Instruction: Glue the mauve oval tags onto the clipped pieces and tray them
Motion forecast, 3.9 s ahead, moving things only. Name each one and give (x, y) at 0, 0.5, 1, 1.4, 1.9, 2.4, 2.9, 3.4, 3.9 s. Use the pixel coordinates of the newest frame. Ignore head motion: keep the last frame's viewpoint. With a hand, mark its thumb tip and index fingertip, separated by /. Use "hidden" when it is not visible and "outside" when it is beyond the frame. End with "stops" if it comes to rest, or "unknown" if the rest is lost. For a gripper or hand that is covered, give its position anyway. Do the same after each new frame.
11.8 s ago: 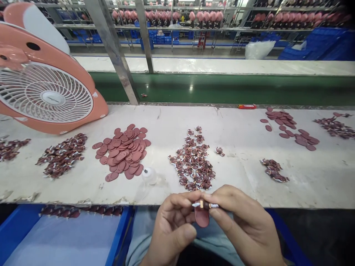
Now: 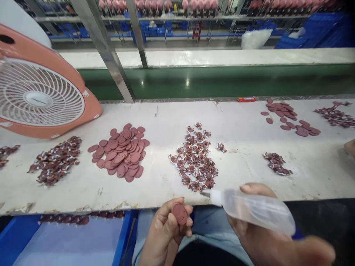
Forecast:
clear glue bottle: (254, 210) (152, 133) (162, 130) stops
mauve oval tag: (180, 214) (168, 212) (157, 209) (172, 211) (204, 236) (202, 237) (201, 233) (199, 231) (196, 231)
small maroon and white figure piece: hidden hidden (206, 180) (216, 202) (221, 227) (211, 232) (207, 232) (204, 229) (200, 236)
right hand: (303, 225)/(243, 189) (148, 134)/(148, 126) (207, 182)/(203, 177) (224, 207)/(212, 198) (224, 236)/(220, 226) (212, 238)/(211, 234) (211, 239)/(207, 236) (208, 237)/(205, 236) (205, 240)/(203, 241)

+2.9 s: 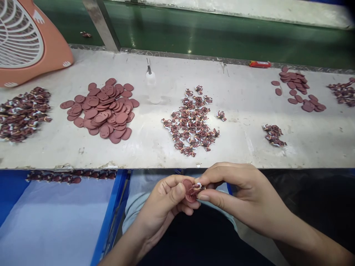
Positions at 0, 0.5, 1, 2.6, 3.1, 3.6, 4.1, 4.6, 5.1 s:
mauve oval tag: (189, 190) (186, 188) (183, 189) (188, 221) (189, 220) (188, 205) (183, 190) (192, 166) (136, 170)
small maroon and white figure piece: (196, 188) (193, 187) (188, 192) (195, 240) (195, 238) (196, 224) (187, 187) (187, 177) (134, 177)
left hand: (185, 182)/(193, 194) (183, 182)/(189, 194) (181, 183)/(190, 189) (189, 245)/(195, 212) (191, 237)/(196, 209) (183, 205)/(194, 198) (176, 178)/(188, 188) (172, 180)/(184, 177) (122, 178)/(123, 182)

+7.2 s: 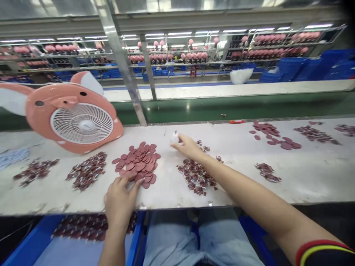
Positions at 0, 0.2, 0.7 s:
clear glue bottle: (175, 140) (200, 159) (209, 195)
mauve oval tag: (136, 180) (137, 186) (193, 206)
left hand: (140, 180)/(137, 178) (141, 184)/(138, 187) (193, 209)/(193, 199)
right hand: (171, 143)/(172, 140) (190, 155)/(189, 154) (197, 204)/(198, 191)

